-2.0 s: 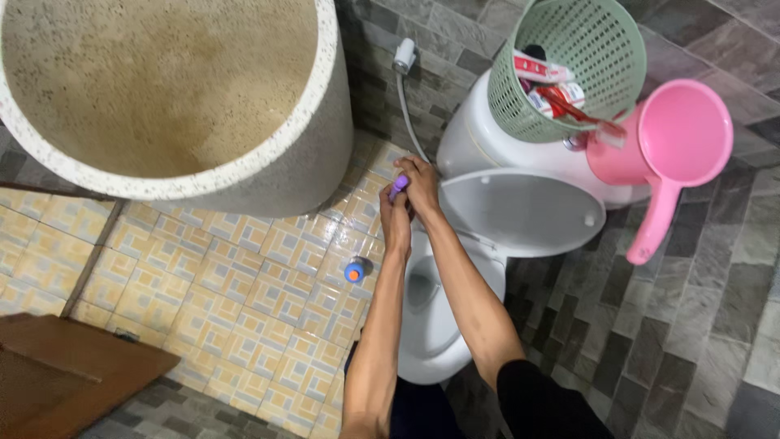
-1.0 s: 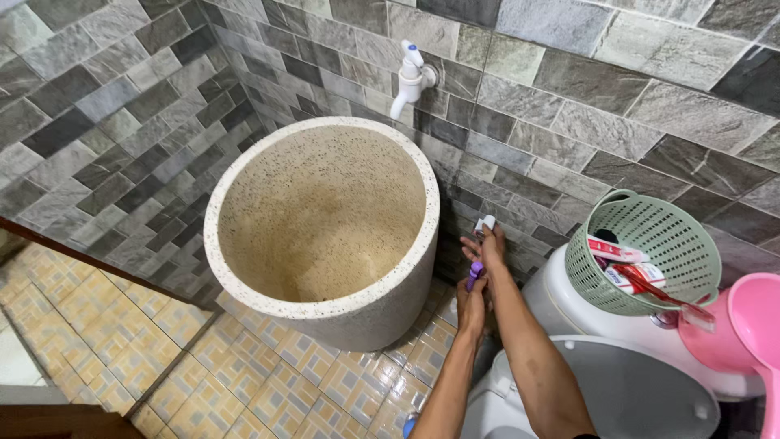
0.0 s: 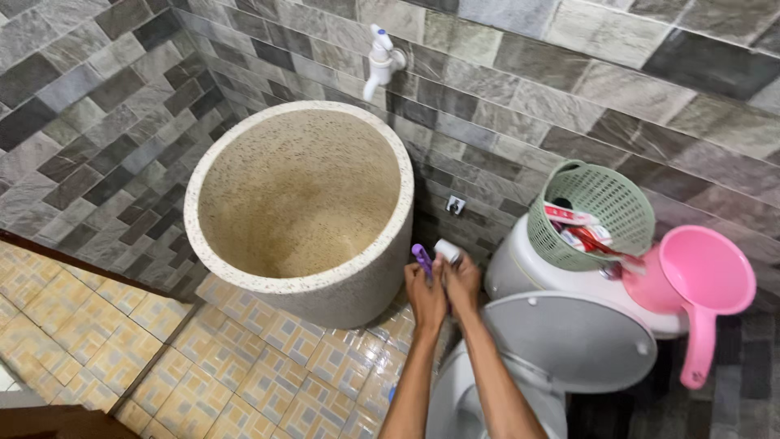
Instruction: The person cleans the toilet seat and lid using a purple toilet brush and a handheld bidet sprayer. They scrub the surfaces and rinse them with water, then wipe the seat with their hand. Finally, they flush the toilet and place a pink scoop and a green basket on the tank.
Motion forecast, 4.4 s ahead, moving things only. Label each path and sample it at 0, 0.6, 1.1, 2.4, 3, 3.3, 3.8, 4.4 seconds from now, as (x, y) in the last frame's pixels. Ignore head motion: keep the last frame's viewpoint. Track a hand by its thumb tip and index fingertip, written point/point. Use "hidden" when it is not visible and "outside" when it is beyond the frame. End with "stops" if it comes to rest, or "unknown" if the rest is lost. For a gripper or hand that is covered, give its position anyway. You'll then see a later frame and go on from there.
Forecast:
purple toilet brush: (424, 262) (442, 363) (471, 374) (490, 436) outside outside (496, 438) outside
white handheld bidet sprayer: (447, 252) (477, 382) (494, 419) (523, 429) outside outside (519, 414) (542, 423)
left hand: (437, 260)/(435, 272) (463, 366)/(456, 368) (490, 373)/(479, 386) (501, 433)/(498, 417) outside outside outside/(502, 431) outside
right hand: (441, 256)/(444, 250) (489, 370)/(468, 351) (468, 406)/(471, 385) (486, 428)/(504, 389) (552, 430)/(559, 415) (538, 413)/(523, 403) (498, 395)/(486, 405) (520, 407)/(511, 413)

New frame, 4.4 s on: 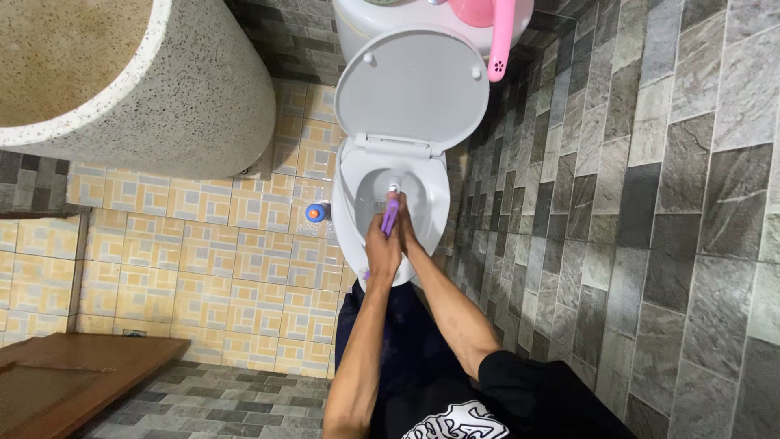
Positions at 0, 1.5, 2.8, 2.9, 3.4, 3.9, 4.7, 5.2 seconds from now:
purple toilet brush: (388, 223) (354, 237) (387, 231) (386, 229) (380, 211) (361, 199) (304, 172) (293, 124)
white handheld bidet sprayer: (394, 189) (348, 201) (399, 203) (395, 202) (395, 196) (371, 185) (307, 150) (301, 100)
left hand: (394, 224)/(392, 219) (360, 231)/(356, 233) (394, 231)/(391, 226) (392, 227)/(389, 224) (388, 206)/(378, 202) (376, 193)/(349, 185) (313, 164)/(291, 143) (301, 107)/(284, 95)
right hand: (395, 195)/(391, 204) (345, 209)/(351, 218) (402, 204)/(392, 221) (399, 205)/(386, 227) (389, 203)/(384, 208) (374, 206)/(368, 193) (313, 158)/(307, 141) (302, 107)/(300, 91)

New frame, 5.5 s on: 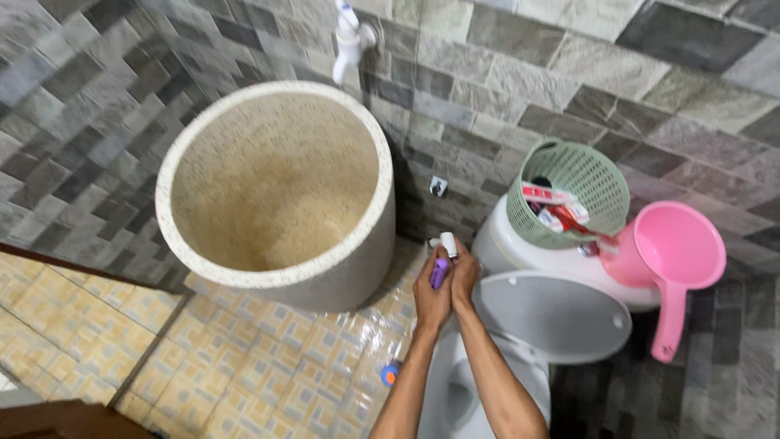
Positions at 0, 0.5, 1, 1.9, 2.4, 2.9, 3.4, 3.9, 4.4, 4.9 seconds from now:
purple toilet brush: (439, 274) (443, 237) (435, 223) (433, 224) (434, 227) (435, 228) (432, 236) (453, 287) (506, 326) (529, 364)
white handheld bidet sprayer: (448, 245) (455, 179) (445, 168) (438, 166) (445, 169) (438, 177) stops
left hand: (451, 266)/(435, 247) (457, 227)/(448, 217) (447, 213)/(434, 202) (446, 215)/(432, 201) (447, 218)/(438, 207) (448, 221)/(442, 212) (444, 229)/(438, 225) (466, 280)/(465, 269) (525, 323)/(520, 305) (554, 360)/(545, 342)
right hand: (446, 247)/(449, 236) (449, 180)/(451, 181) (442, 171)/(444, 174) (431, 168)/(436, 168) (440, 170)/(440, 174) (433, 175)/(443, 176) (442, 184)/(442, 188) (476, 267)/(463, 262) (546, 286)/(574, 274) (587, 269)/(575, 278)

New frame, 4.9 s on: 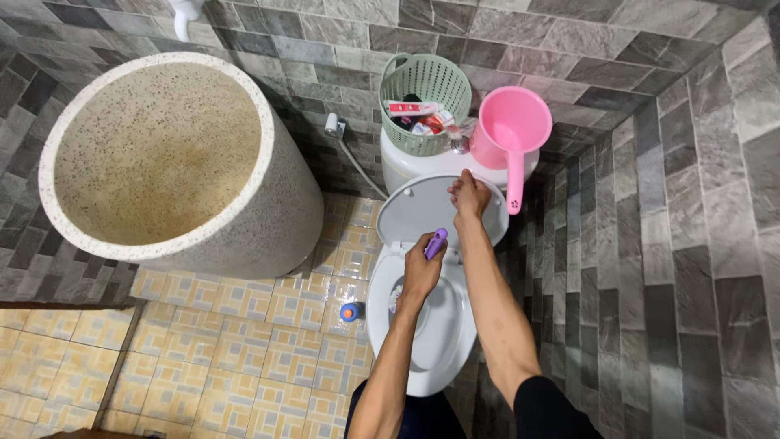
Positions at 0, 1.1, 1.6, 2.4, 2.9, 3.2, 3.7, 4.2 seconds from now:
purple toilet brush: (428, 254) (405, 359) (400, 387) (389, 396) stops
white oval toilet lid: (441, 213) (437, 311) (431, 316) (428, 305) (424, 307) stops
left hand: (443, 244)/(437, 234) (415, 349)/(412, 354) (413, 379)/(408, 376) (410, 380)/(405, 371) (408, 381)/(395, 356) (411, 377)/(396, 353) (412, 379)/(395, 354) (408, 375)/(397, 359)
right hand: (465, 170)/(459, 180) (445, 358)/(439, 363) (438, 381)/(434, 384) (428, 386)/(424, 390) (418, 386)/(452, 375) (419, 379)/(452, 372) (421, 378)/(452, 370) (402, 375)/(408, 352)

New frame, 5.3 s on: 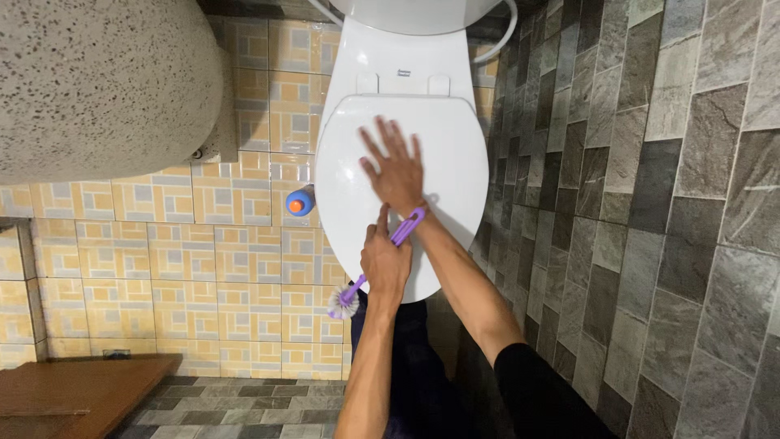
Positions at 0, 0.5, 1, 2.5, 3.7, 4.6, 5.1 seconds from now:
purple toilet brush: (378, 260) (390, 235) (376, 261) (371, 189) (370, 168) (425, 181) (447, 181)
left hand: (402, 233)/(382, 207) (443, 211)/(419, 192) (428, 257)/(420, 229) (381, 202)/(386, 194) (375, 180)/(387, 183) (432, 185)/(421, 183) (455, 190)/(446, 190)
right hand: (361, 160)/(361, 128) (433, 201)/(472, 176) (426, 250)/(399, 203) (389, 243)/(391, 216) (384, 227)/(378, 217) (432, 244)/(422, 235) (452, 242)/(447, 235)

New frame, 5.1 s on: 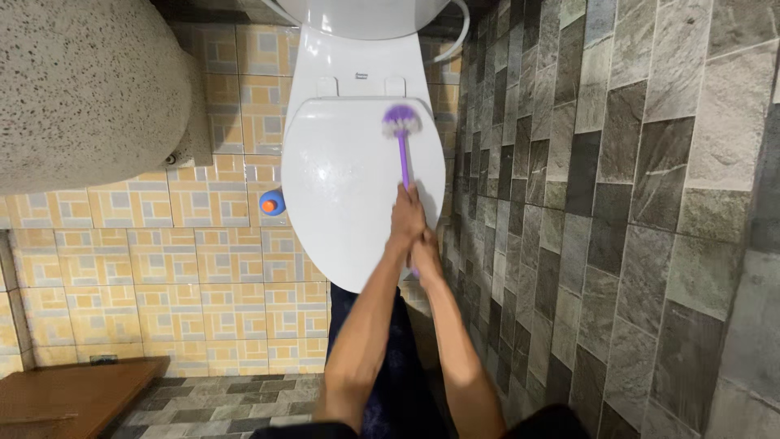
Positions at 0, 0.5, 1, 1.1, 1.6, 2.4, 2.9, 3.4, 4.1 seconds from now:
purple toilet brush: (406, 180) (421, 189) (437, 191) (440, 220) (419, 199) (393, 207) (375, 243) (334, 250) (322, 227)
left hand: (412, 189)/(407, 190) (428, 194)/(421, 195) (447, 201)/(438, 198) (445, 225)/(438, 222) (428, 203)/(419, 203) (398, 208)/(395, 208) (380, 249)/(386, 254) (337, 250)/(342, 250) (328, 227)/(340, 234)
right hand: (414, 237)/(410, 231) (427, 239)/(426, 231) (444, 243)/(434, 244) (441, 270)/(434, 267) (428, 248)/(422, 250) (402, 249)/(392, 249) (389, 293)/(382, 296) (349, 287)/(349, 275) (337, 265)/(339, 249)

